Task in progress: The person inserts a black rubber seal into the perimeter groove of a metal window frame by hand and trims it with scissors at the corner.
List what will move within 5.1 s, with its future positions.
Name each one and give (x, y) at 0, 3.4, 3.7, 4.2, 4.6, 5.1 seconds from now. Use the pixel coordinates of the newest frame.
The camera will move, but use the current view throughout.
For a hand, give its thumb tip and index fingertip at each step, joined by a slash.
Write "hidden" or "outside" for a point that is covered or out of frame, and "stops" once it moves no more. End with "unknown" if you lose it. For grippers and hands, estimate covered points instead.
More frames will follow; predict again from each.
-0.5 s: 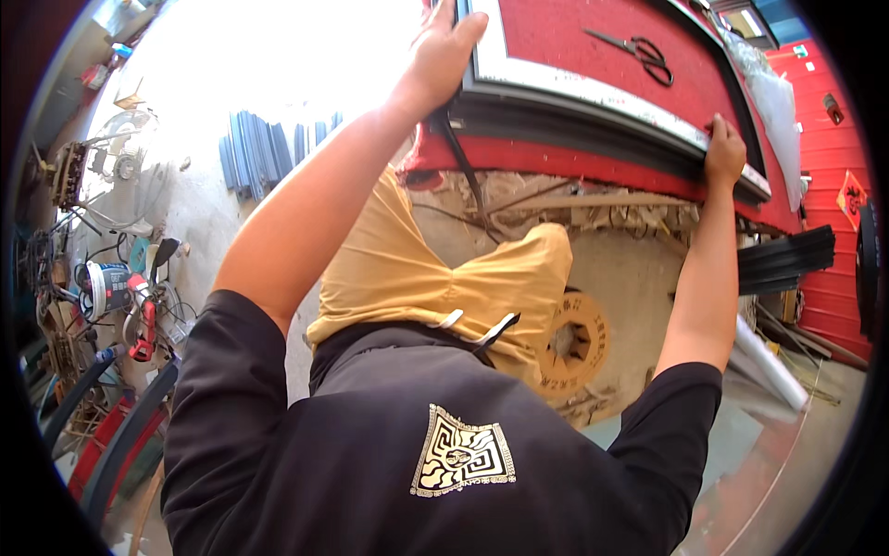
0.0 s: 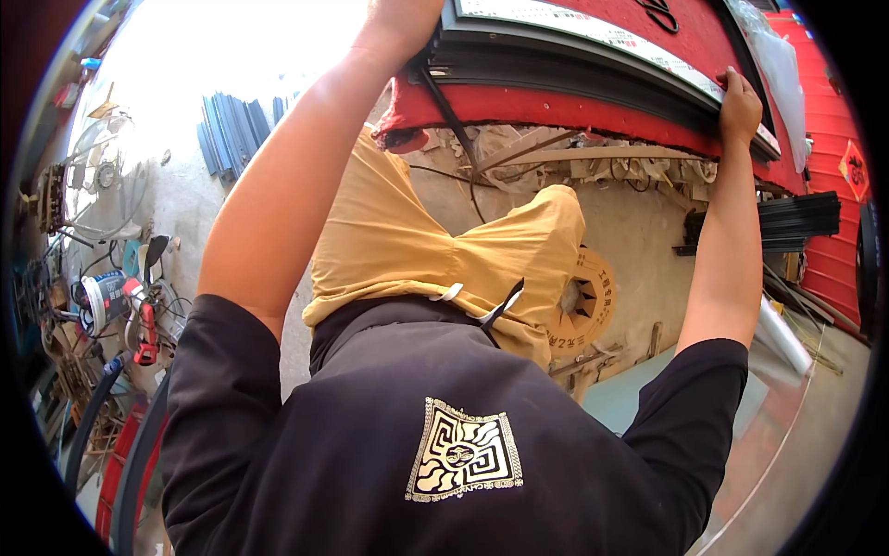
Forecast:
black rubber seal strip: (451, 118) (442, 102) (442, 102) (455, 124) (412, 130) (421, 123)
left hand: outside (429, 105)/(380, 38) (410, 168)/(381, 129) (481, 175)/(490, 160) (405, 162)/(444, 159) (434, 161)/(468, 164)

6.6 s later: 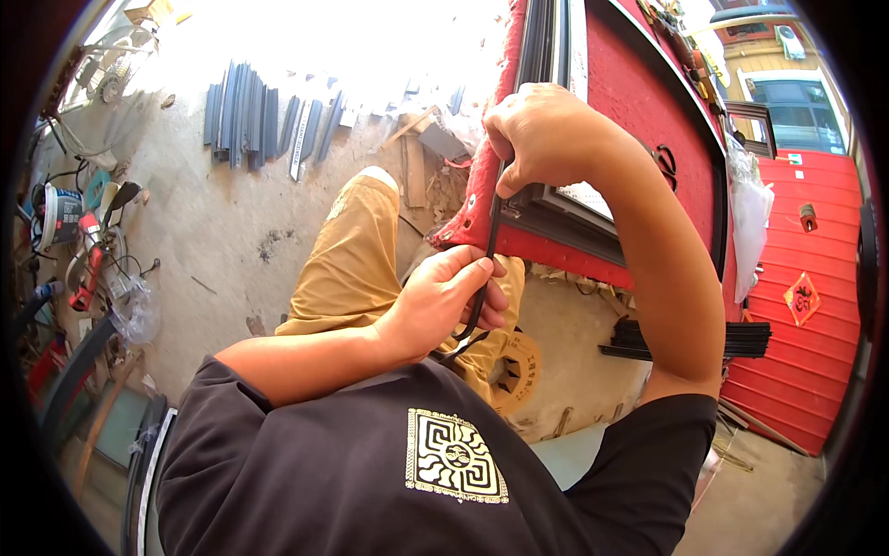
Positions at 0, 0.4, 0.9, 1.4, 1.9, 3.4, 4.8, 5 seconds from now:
black scissors: (663, 163) (663, 163) (663, 163) (647, 155) (652, 167) (575, 301) (536, 306) (522, 310)
black rubber seal strip: (493, 236) (489, 240) (493, 241) (501, 246) (501, 255) (501, 249) (478, 218) (477, 229)
left hand: (486, 259)/(498, 274) (483, 259)/(495, 275) (479, 260)/(492, 272) (467, 258)/(481, 267) (470, 252)/(485, 261) (461, 234)/(462, 222) (447, 233)/(442, 235) (446, 235)/(441, 234)
right hand: (513, 190)/(519, 152) (511, 202)/(509, 163) (556, 95)/(570, 71) (655, 165)/(658, 143) (662, 185)/(663, 173) (585, 371)/(577, 325) (559, 319)/(554, 316) (542, 328)/(543, 321)

